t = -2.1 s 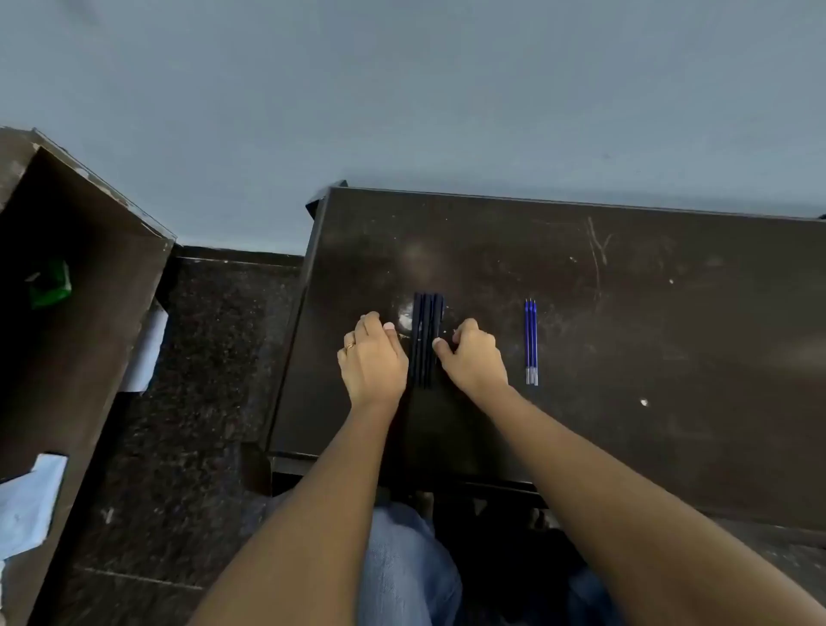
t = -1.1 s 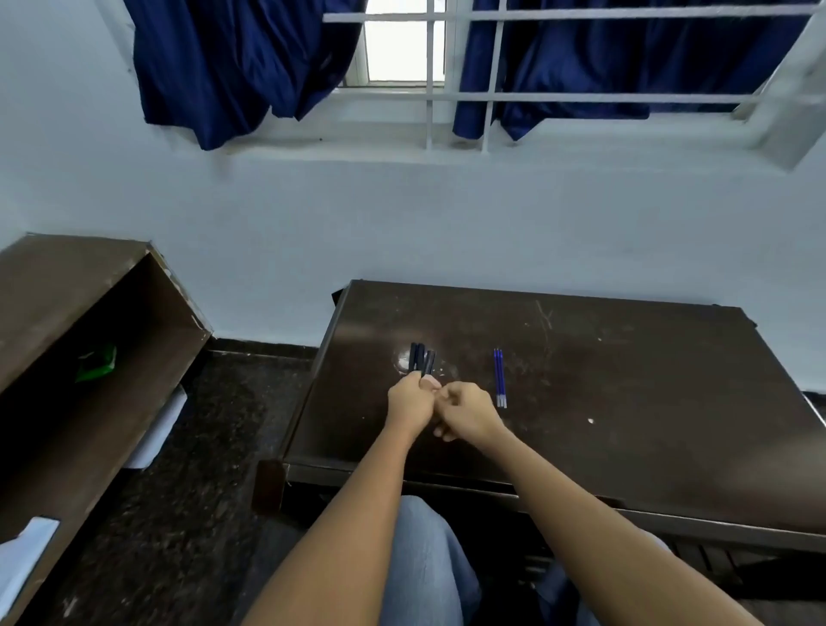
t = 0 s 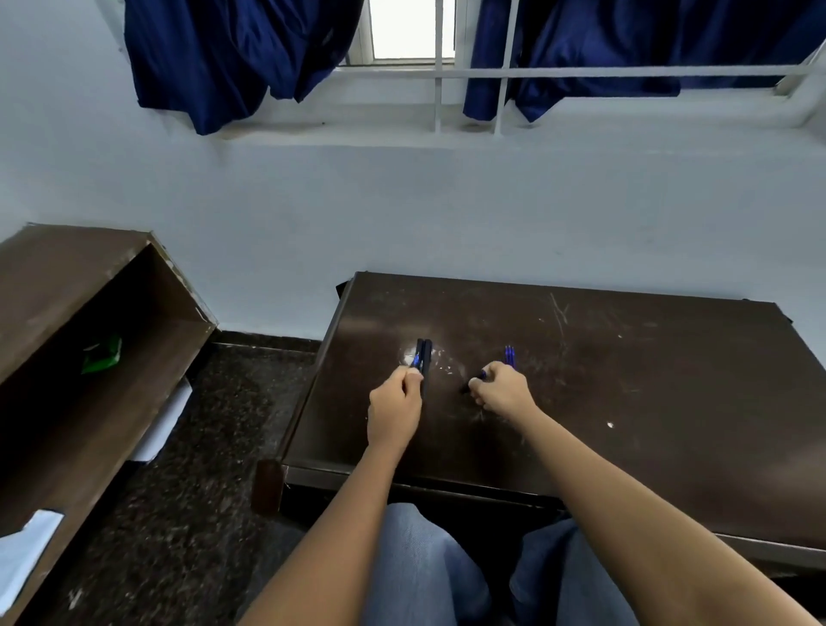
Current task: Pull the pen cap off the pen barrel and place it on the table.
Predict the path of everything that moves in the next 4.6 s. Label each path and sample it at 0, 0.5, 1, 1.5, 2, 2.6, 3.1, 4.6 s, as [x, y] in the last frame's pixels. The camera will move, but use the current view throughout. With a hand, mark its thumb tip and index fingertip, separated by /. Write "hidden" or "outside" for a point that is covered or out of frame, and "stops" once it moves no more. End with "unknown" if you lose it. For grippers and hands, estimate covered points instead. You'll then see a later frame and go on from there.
black pen barrel: [413, 368] [417, 354] [431, 359] [459, 352] [470, 341] [460, 333] [458, 337] [450, 353]
black pen cap: [474, 381] [456, 394] [454, 391] hidden hidden [455, 405] stops
black pen grip with blue tip: [417, 358] [419, 340] [434, 342] [470, 331] [479, 319] [473, 313] [471, 317] [477, 324]
left hand: [412, 373]/[425, 386] [418, 357]/[429, 358] [425, 363]/[439, 371] [454, 346]/[460, 359] [471, 345]/[477, 359] [457, 331]/[463, 352] [455, 335]/[461, 358] [448, 354]/[461, 356]
right hand: [472, 385]/[476, 383] [458, 395]/[461, 384] [452, 396]/[452, 382] [448, 336]/[450, 343] [470, 328]/[456, 325] [464, 324]/[457, 322] [461, 318]/[455, 317] [475, 326]/[472, 318]

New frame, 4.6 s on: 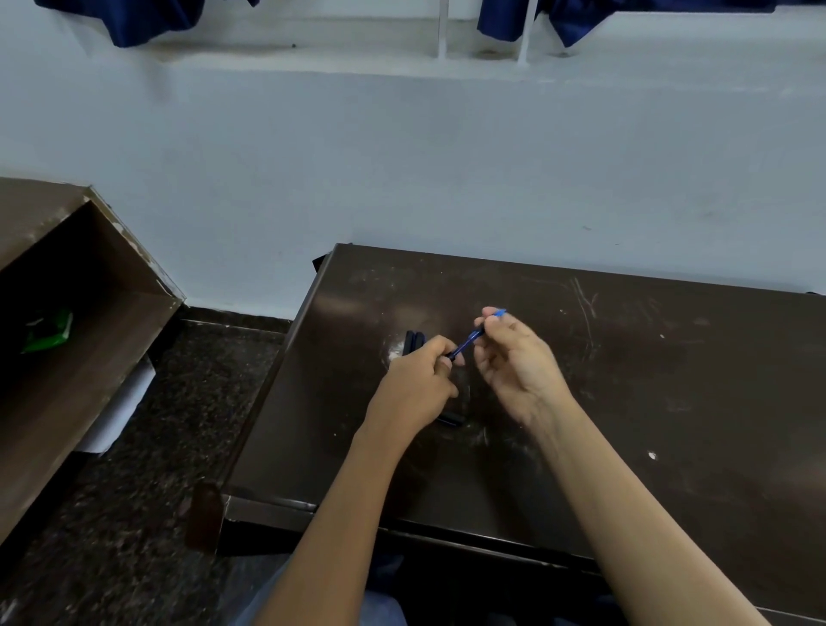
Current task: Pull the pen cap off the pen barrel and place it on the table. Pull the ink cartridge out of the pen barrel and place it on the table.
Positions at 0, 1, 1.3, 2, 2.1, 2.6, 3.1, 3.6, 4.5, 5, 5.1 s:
black pen barrel: [449, 356] [415, 349] [426, 357] [432, 362] [433, 361] [429, 358] [431, 357] [434, 356] hidden hidden hidden
black pen grip with blue tip: [489, 321] [452, 409] stops
blue ink cartridge: [466, 342] [424, 332] [434, 342] [456, 337] [482, 329] [437, 302] [445, 312] stops
left hand: [446, 358]/[464, 361] [411, 351]/[419, 343] [423, 361]/[434, 359] [431, 363]/[442, 361] [430, 364]/[445, 364] [427, 361]/[441, 355] [424, 354]/[436, 352] [430, 354]/[441, 352] [432, 356]/[434, 359] [432, 361]/[435, 361] [430, 363]/[435, 361]
right hand: [485, 321]/[481, 310] [442, 360]/[427, 360] [448, 344]/[443, 339] [445, 351]/[440, 342] [478, 336]/[473, 325] [458, 307]/[451, 307] [466, 310]/[459, 312] [462, 306]/[462, 297] [514, 369]/[536, 386] stops

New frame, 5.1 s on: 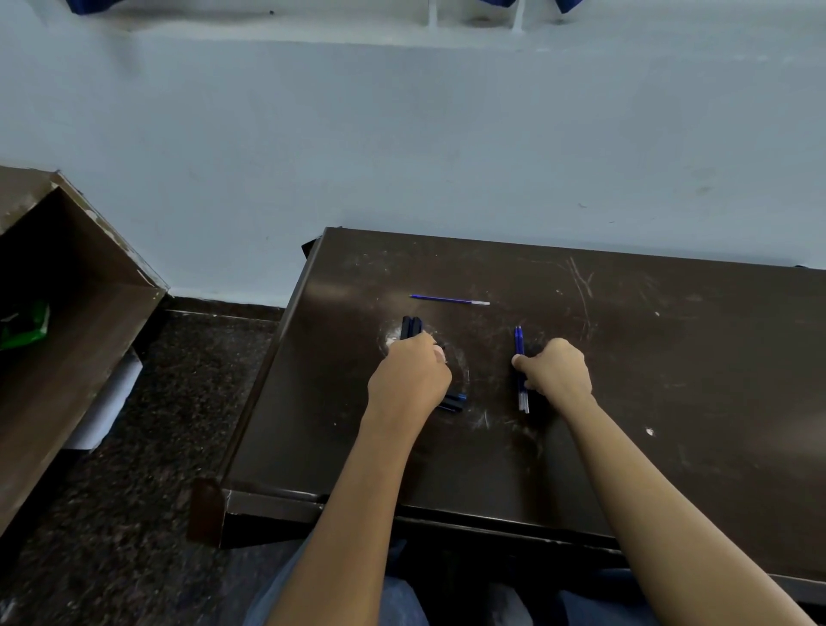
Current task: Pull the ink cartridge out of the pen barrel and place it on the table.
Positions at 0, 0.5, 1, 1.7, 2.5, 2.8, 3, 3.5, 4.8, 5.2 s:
black pen barrel: hidden [444, 335] [435, 332] [424, 326] [437, 326] [443, 326] [444, 326] [455, 329] stops
black pen grip with blue tip: [456, 398] [456, 398] [456, 398] [440, 391] [503, 297] [510, 293] [514, 292] [487, 308] [474, 308] [473, 312]
blue ink cartridge: [519, 368] [510, 286] [472, 305] [431, 316] [455, 315] [462, 316] [463, 317] hidden hidden hidden
left hand: [430, 352]/[433, 349] [433, 333]/[453, 342] [426, 328]/[443, 336] [410, 326]/[433, 339] [430, 326]/[447, 334] [434, 324]/[452, 334] [436, 324]/[452, 333] [444, 326]/[455, 337] [438, 314]/[439, 345] [442, 318]/[438, 345]
right hand: [513, 358]/[533, 369] [524, 272]/[518, 290] [482, 300]/[471, 305] [443, 395]/[444, 379] [495, 292]/[494, 289] [503, 287]/[500, 286] [507, 287]/[503, 285] [483, 304]/[480, 299] [465, 302]/[457, 306] [465, 304]/[459, 312]

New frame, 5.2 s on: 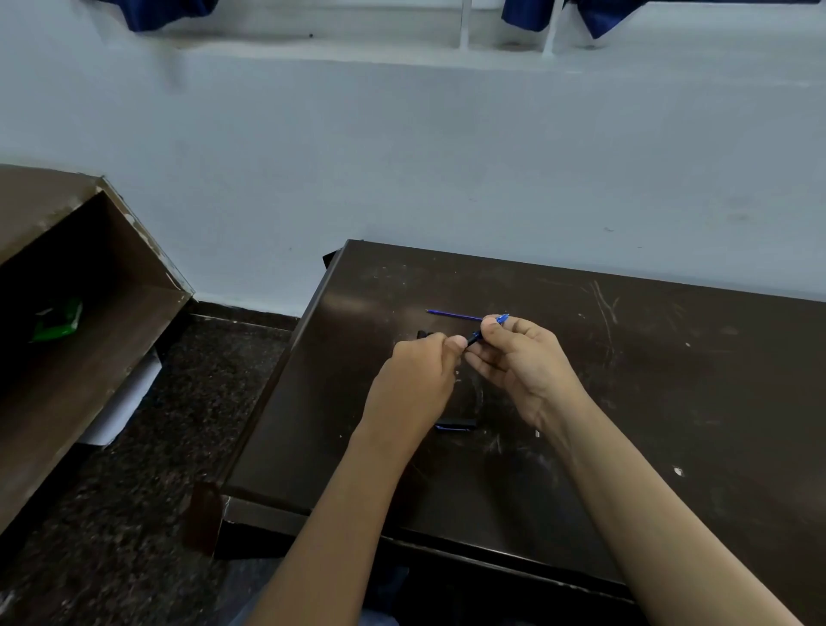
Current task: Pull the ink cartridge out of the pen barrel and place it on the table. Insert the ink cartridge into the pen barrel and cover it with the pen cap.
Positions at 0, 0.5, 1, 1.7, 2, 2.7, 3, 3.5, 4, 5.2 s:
black pen barrel: [466, 343] [465, 348] [444, 351] [442, 351] [441, 350] [415, 347] [403, 342] [430, 353] [428, 358] [465, 397]
black pen cap: [454, 426] [454, 426] [454, 426] [454, 426] [454, 426] [447, 424] [467, 391] [523, 321] [479, 337] [481, 363]
black pen grip with blue tip: [489, 327] [488, 331] [486, 331] [484, 332] [480, 331] [465, 331] [462, 326] [478, 337] hidden hidden
left hand: [457, 332]/[451, 360] [455, 344]/[448, 353] [453, 342]/[443, 343] [448, 339]/[445, 346] [445, 360]/[448, 355] [423, 342]/[423, 342] [422, 339]/[423, 350] [439, 347]/[444, 357] [451, 353]/[451, 366] [455, 383]/[440, 375]
right hand: [481, 319]/[475, 327] [477, 323]/[473, 329] [476, 325]/[471, 329] [474, 325]/[470, 334] [475, 331]/[463, 319] [449, 421]/[452, 392] [461, 399]/[462, 383] [530, 316]/[534, 305] [481, 337]/[489, 319] [477, 376]/[496, 348]

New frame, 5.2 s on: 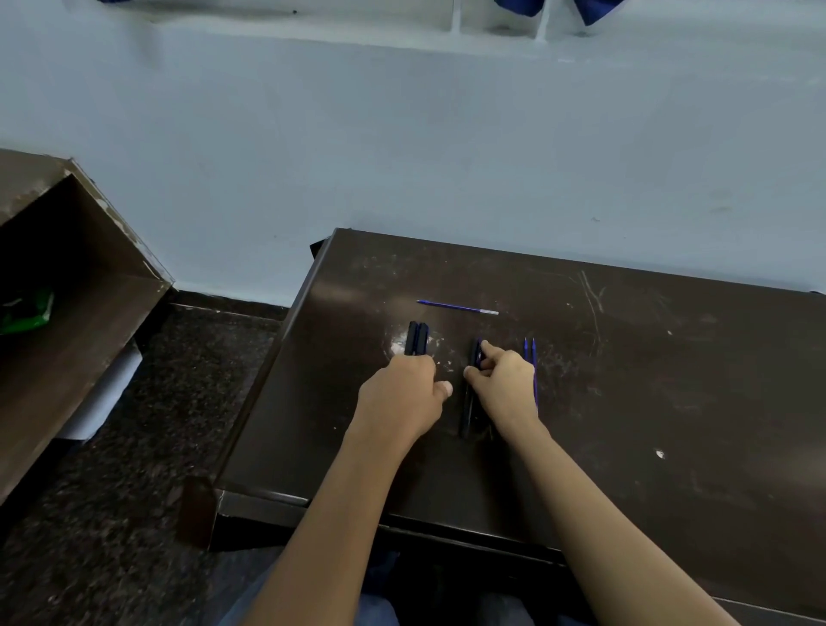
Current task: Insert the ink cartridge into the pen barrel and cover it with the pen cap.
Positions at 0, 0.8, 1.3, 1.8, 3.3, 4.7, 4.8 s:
black pen barrel: [422, 346] [422, 346] [418, 358] [432, 372] [453, 358] [422, 345] [424, 343]
black pen cap: [422, 337] [422, 337] [420, 339] [430, 346] [470, 355] [440, 403] [440, 403]
left hand: [450, 375]/[434, 367] [441, 376]/[428, 371] [409, 362]/[403, 356] [404, 363]/[399, 357] [458, 347]/[452, 350] [429, 334]/[419, 341] [432, 337]/[420, 350]
right hand: [470, 366]/[487, 338] [476, 357]/[490, 340] [413, 384]/[411, 375] [432, 394]/[434, 381] [456, 333]/[457, 360] [443, 337]/[432, 348] [444, 319]/[431, 333]

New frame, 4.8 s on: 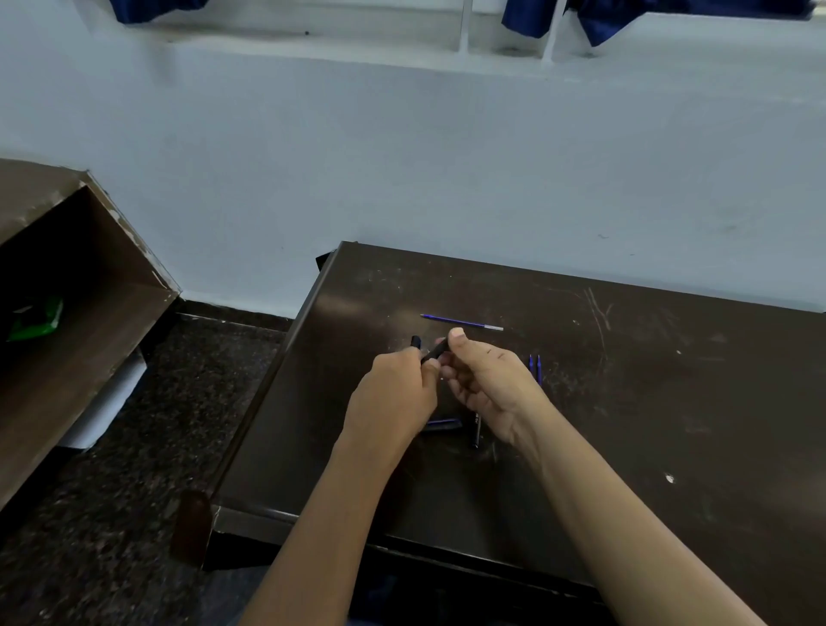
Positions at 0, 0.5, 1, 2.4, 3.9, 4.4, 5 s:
black pen barrel: [427, 359] [441, 361] [444, 353] [423, 353] [436, 335] [438, 339] [432, 349]
black pen grip with blue tip: [443, 346] [467, 342] [466, 329] [465, 324] [461, 309] [462, 312] [531, 304]
left hand: [435, 353]/[423, 366] [443, 351]/[436, 372] [441, 343]/[436, 379] [444, 341]/[447, 367] [439, 322]/[460, 365] [441, 326]/[460, 368] [426, 338]/[453, 344]
right hand: [448, 335]/[434, 349] [441, 339]/[446, 345] [445, 337]/[441, 326] [454, 321]/[444, 320] [459, 306]/[451, 307] [464, 305]/[447, 294] [528, 303]/[531, 287]

